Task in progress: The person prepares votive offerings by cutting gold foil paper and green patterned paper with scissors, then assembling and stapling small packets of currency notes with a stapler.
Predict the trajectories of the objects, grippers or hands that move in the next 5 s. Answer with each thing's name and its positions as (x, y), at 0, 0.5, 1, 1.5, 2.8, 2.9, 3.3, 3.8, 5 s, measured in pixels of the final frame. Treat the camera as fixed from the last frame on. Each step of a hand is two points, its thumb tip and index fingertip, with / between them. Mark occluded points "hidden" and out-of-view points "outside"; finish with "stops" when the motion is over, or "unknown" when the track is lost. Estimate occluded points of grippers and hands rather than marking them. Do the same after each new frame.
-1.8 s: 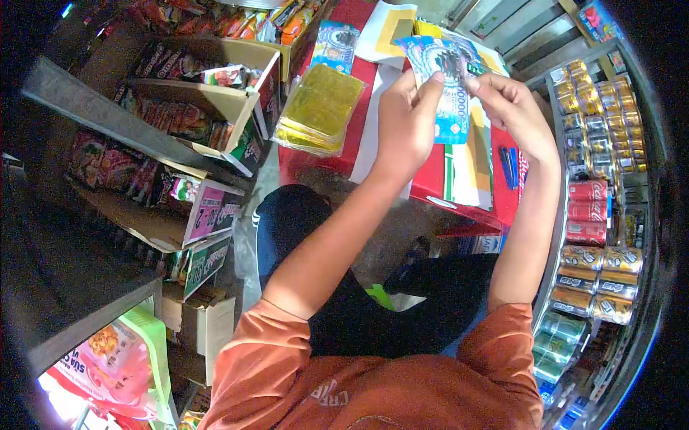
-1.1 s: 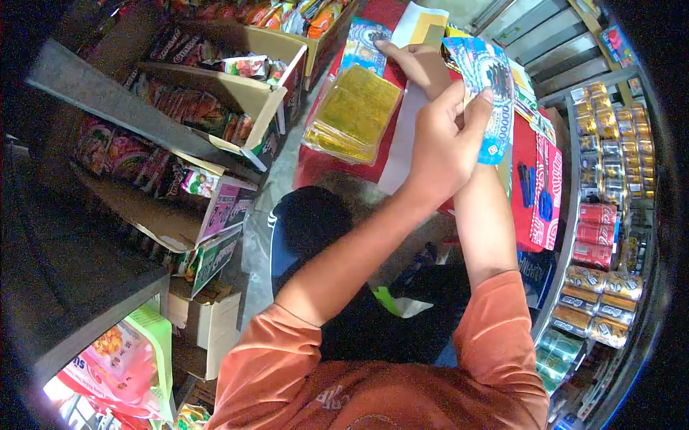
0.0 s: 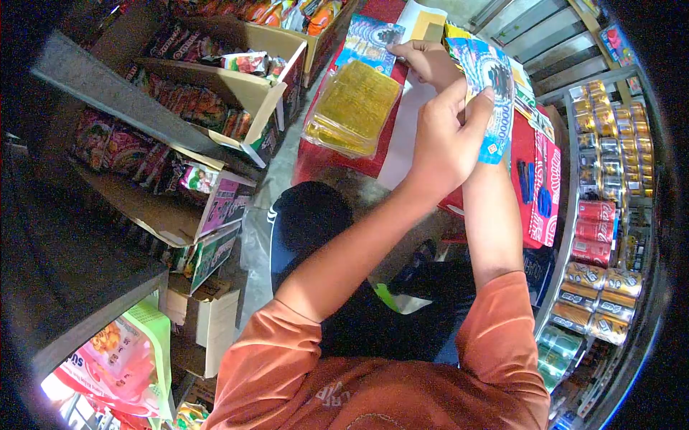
fan of blue votive banknotes: (489, 96) (491, 98) (515, 134) (530, 154) (528, 164) (528, 164) (531, 168) stops
single blue votive banknote: (374, 46) (412, 43) (558, 171) (529, 175) (533, 177) stops
right hand: (394, 61)/(398, 56) (463, 56)/(440, 50) (566, 185)/(561, 184) (536, 188)/(531, 193) (534, 184)/(530, 169) (534, 184)/(531, 169) (535, 184)/(532, 170) stops

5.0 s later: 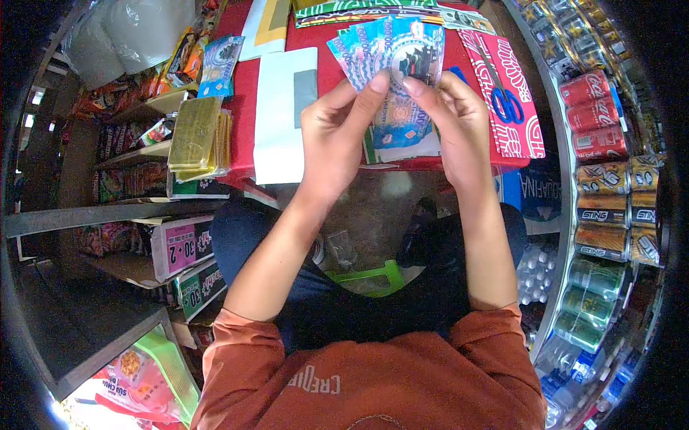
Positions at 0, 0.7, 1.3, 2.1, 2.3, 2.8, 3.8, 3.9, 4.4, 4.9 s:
fan of blue votive banknotes: (392, 77) (385, 79) (400, 103) (401, 114) stops
single blue votive banknote: (409, 83) (399, 87) (407, 104) hidden hidden hidden hidden hidden hidden hidden
left hand: (378, 80)/(396, 83) (372, 77)/(385, 77) (367, 85)/(346, 60) (382, 131)/(378, 98) (383, 131)/(379, 99) (378, 130)/(374, 99) (376, 126)/(374, 94) (376, 127)/(374, 95) (380, 128)/(375, 98) (381, 130)/(372, 99)
right hand: (411, 88)/(405, 75) (412, 95)/(408, 83) (420, 106)/(421, 109) (417, 109)/(424, 118) (419, 109)/(427, 120) (419, 109)/(425, 119) (415, 109)/(422, 115) (415, 110)/(421, 115) (415, 111)/(424, 113) (415, 111)/(427, 111)

